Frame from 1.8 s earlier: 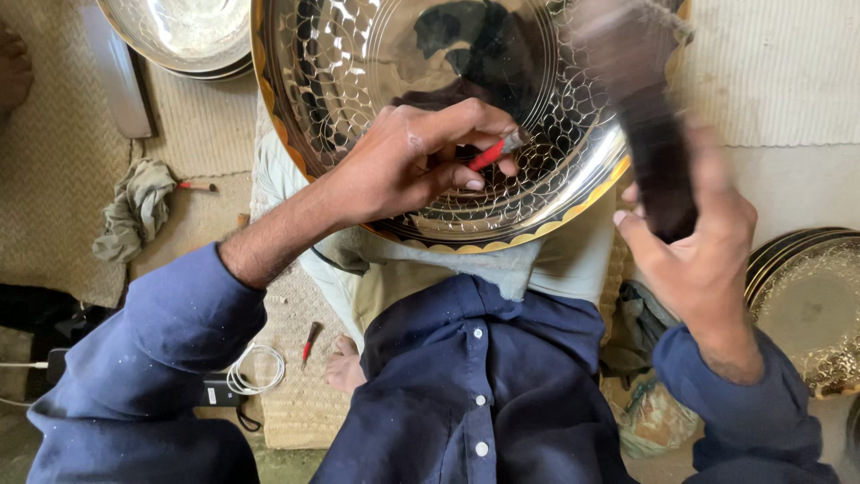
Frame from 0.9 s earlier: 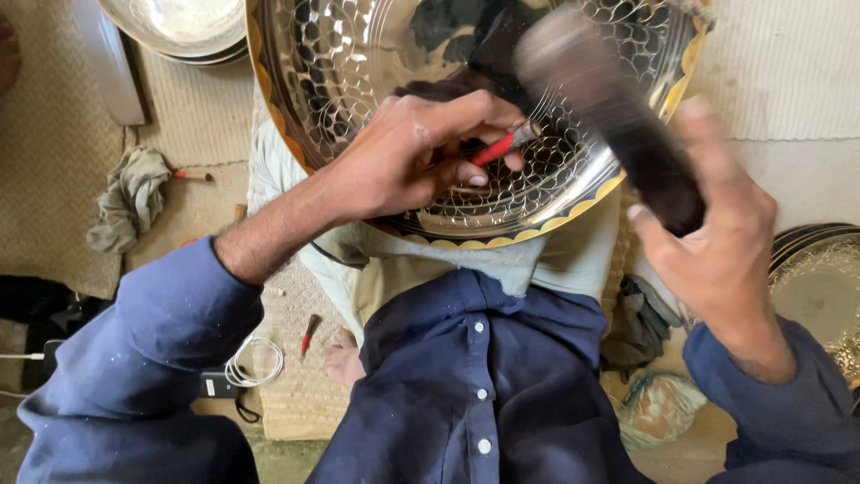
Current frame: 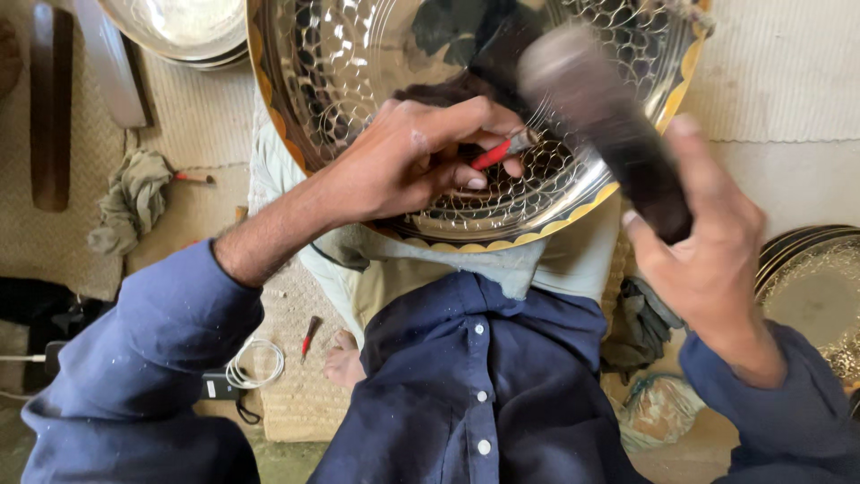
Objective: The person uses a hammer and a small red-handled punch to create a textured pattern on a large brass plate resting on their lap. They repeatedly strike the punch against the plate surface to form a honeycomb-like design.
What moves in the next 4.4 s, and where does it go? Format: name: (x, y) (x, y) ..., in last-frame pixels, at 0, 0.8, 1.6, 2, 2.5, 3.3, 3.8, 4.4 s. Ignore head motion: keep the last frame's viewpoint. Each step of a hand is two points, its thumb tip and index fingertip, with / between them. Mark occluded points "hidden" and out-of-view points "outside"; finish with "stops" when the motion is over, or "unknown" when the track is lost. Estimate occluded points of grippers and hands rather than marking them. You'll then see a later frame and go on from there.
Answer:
dark wooden mallet bar: (611, 132) (711, 161) (725, 129) (719, 101) (693, 99) (754, 106) (644, 103) (687, 148)
red-handled metal punch: (496, 153) (490, 120) (497, 128) (507, 124) (504, 125) (503, 127) (500, 134) (509, 125)
left hand: (483, 178)/(515, 128) (488, 151)/(517, 88) (490, 152)/(507, 106) (504, 153)/(522, 95) (489, 158)/(513, 93) (496, 157)/(516, 102) (493, 161)/(516, 104) (505, 160)/(524, 97)
right hand: (641, 207)/(685, 119) (597, 231)/(656, 206) (661, 183)/(721, 141) (653, 175)/(718, 96) (664, 180)/(737, 107) (654, 180)/(750, 95) (659, 177)/(701, 97) (598, 219)/(668, 185)

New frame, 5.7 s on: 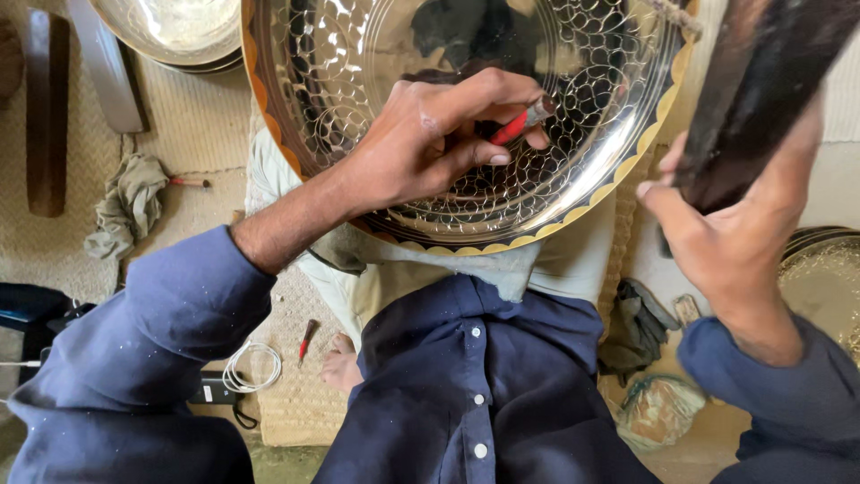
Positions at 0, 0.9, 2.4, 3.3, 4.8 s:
dark wooden mallet bar: (755, 101) (727, 88) (741, 71) (767, 74) (631, 127)
left hand: (509, 155)/(530, 95) (508, 158)/(532, 105) (496, 166)/(532, 106) (493, 164)/(528, 107) (497, 170)/(535, 111)
right hand: (652, 170)/(703, 107) (652, 193)/(744, 87) (659, 177)/(731, 78) (660, 168)/(734, 84) (663, 198)/(731, 109)

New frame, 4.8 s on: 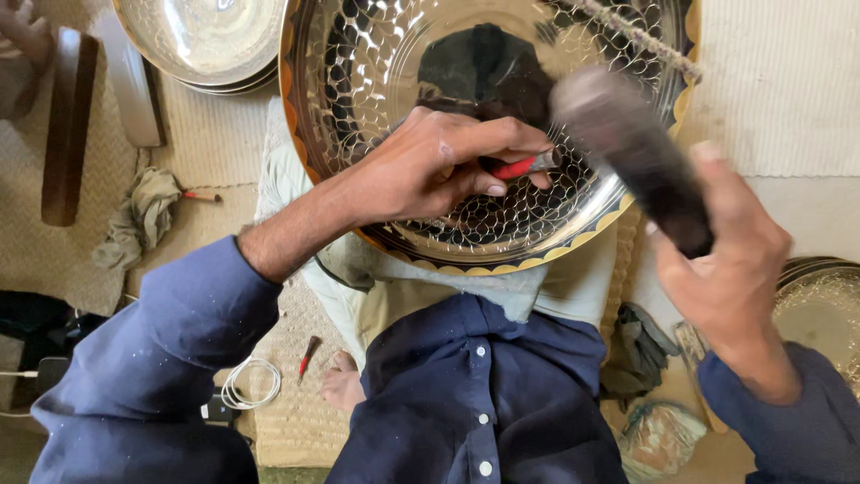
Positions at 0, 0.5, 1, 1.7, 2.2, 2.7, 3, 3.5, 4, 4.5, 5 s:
dark wooden mallet bar: (634, 159) (625, 162) (672, 157) (621, 272) (635, 260) stops
red-handled metal punch: (517, 167) (513, 169) (511, 175) (252, 91) (306, 100) hidden hidden hidden hidden hidden (293, 91)
left hand: (506, 193)/(545, 141) (501, 194)/(545, 142) (501, 191)/(547, 155) (264, 104)/(237, 67) (312, 114)/(297, 82) (316, 109)/(303, 80) (320, 111)/(304, 81) (314, 107)/(301, 75) (309, 106)/(302, 82) (240, 101)/(222, 72) (302, 120)/(260, 73)
right hand: (662, 225)/(728, 147) (661, 223)/(719, 149) (692, 219)/(702, 165) (622, 260)/(636, 248) (567, 358)/(604, 368) (578, 349)/(605, 364) (585, 350)/(612, 361) (584, 331)/(598, 334) (574, 332)/(590, 329) (581, 347)/(594, 347) (655, 284)/(664, 258)

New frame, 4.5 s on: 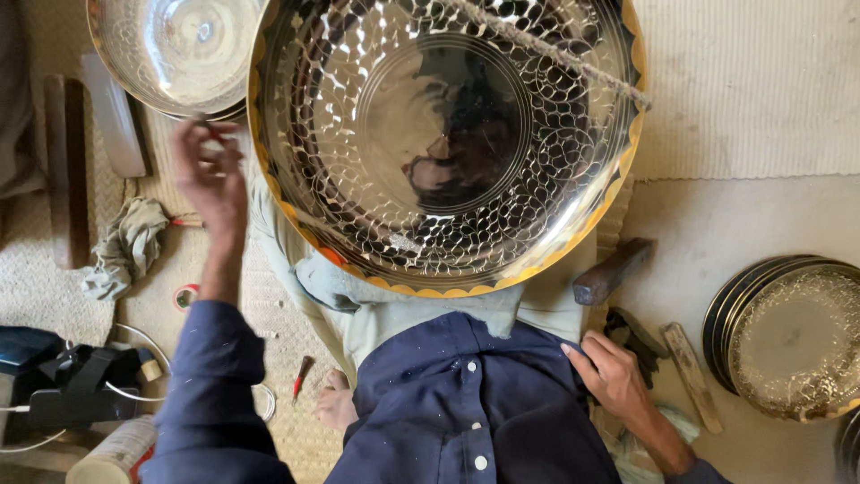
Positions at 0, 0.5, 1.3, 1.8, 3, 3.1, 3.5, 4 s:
dark wooden mallet bar: (613, 270) (613, 270) (694, 296) (687, 287) (552, 274) (604, 269) (554, 270) (649, 265)
red-handled metal punch: hidden (268, 144) (474, 252) (477, 260) (479, 270) (480, 270) (479, 269) (478, 243)
left hand: (224, 135)/(204, 110) (278, 168)/(235, 133) (462, 274)/(499, 229) (462, 279)/(509, 241) (445, 271)/(515, 248) (451, 272)/(518, 246) (438, 270)/(515, 249) (461, 273)/(506, 215)
right hand: (569, 352)/(581, 351) (636, 287)/(641, 262) (631, 314)/(671, 283) (581, 337)/(670, 306) (581, 332)/(597, 290) (570, 336)/(610, 281) (580, 326)/(595, 278) (582, 319)/(644, 281)

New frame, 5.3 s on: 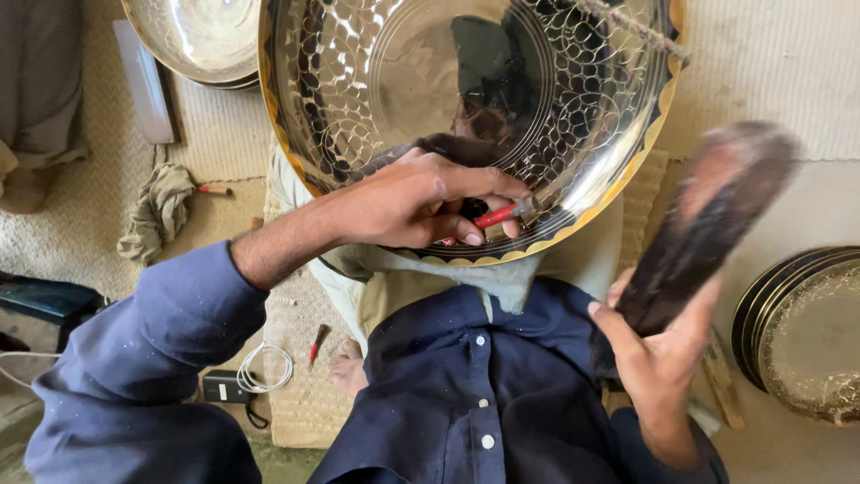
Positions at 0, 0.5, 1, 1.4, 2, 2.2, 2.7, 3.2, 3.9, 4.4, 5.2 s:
dark wooden mallet bar: (701, 235) (700, 233) (671, 237) (656, 239) (591, 244) (578, 252) (720, 252) (581, 244) (642, 194) (782, 176) (622, 181)
red-handled metal punch: (496, 216) (494, 217) (493, 220) (490, 222) (491, 226) (488, 222) (490, 227) (494, 224) (482, 177) stops
left hand: (480, 241)/(530, 194) (477, 237)/(532, 195) (477, 240)/(532, 198) (473, 239)/(527, 199) (472, 240)/(527, 200) (475, 236)/(525, 195) (478, 241)/(529, 201) (476, 242)/(528, 202) (476, 211)/(489, 147) (476, 206)/(488, 144) (484, 204)/(498, 142)
right hand: (602, 307)/(692, 243) (596, 307)/(692, 248) (592, 292)/(661, 246) (585, 295)/(640, 241) (595, 300)/(634, 237) (600, 305)/(628, 256) (612, 291)/(723, 273) (593, 306)/(622, 263) (627, 270)/(688, 192) (723, 226)/(720, 184) (619, 250)/(653, 153)

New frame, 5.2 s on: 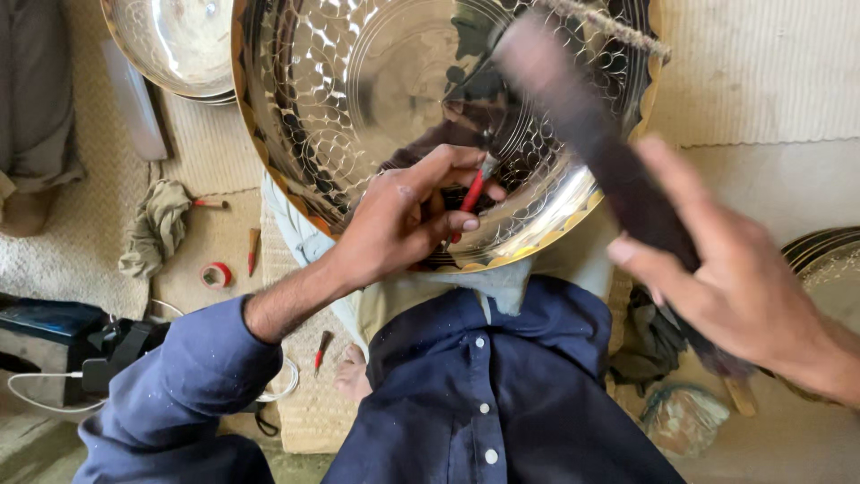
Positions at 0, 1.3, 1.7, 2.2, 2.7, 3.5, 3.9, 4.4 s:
dark wooden mallet bar: (618, 181) (640, 178) (565, 198) (563, 205) (564, 211) (576, 203) (685, 170) (649, 185)
left hand: (477, 215)/(487, 152) (474, 221)/(489, 157) (475, 221)/(493, 158) (476, 227)/(495, 163) (473, 228)/(493, 169) (468, 227)/(491, 178) (463, 233)/(490, 179) (466, 233)/(497, 181)
right hand: (618, 252)/(649, 151) (628, 245)/(667, 137) (599, 291)/(611, 186) (598, 300)/(613, 204) (599, 304)/(613, 210) (603, 298)/(625, 207) (619, 268)/(639, 226) (619, 279)/(677, 181)

